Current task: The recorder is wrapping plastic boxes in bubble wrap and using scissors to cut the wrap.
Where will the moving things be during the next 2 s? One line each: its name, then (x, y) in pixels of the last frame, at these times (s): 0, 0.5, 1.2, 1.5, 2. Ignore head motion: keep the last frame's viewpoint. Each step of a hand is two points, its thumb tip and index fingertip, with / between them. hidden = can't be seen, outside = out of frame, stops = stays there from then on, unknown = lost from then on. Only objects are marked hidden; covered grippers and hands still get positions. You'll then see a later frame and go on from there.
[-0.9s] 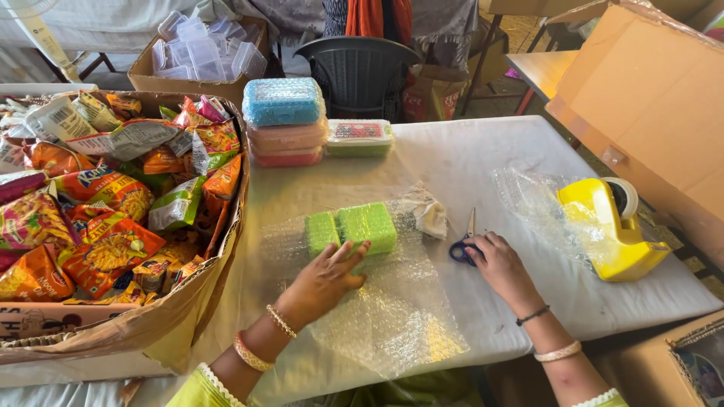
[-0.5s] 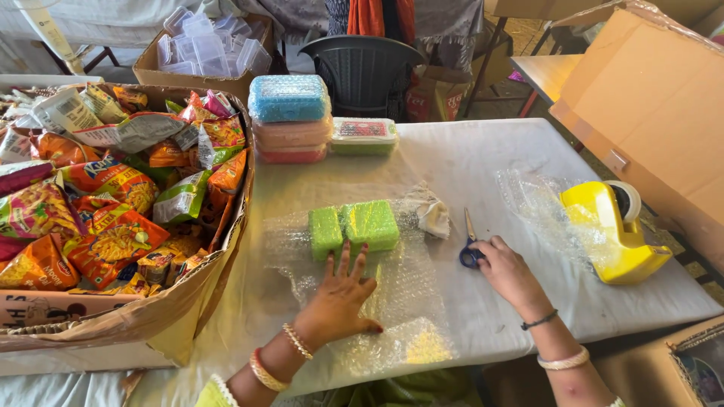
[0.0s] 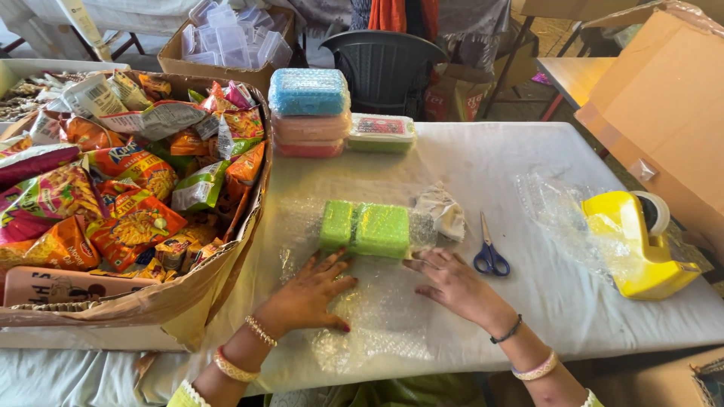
blue-handled scissors: (488, 248) (488, 248) (494, 251) (495, 300) (460, 293)
left hand: (355, 335)/(356, 283) (364, 331)/(354, 318) (339, 340)/(383, 316) (349, 341)/(389, 321) (357, 343)/(401, 334)
right hand: (415, 294)/(408, 264) (444, 280)/(439, 259) (507, 278)/(494, 248) (509, 320)/(491, 300) (477, 306)/(461, 307)

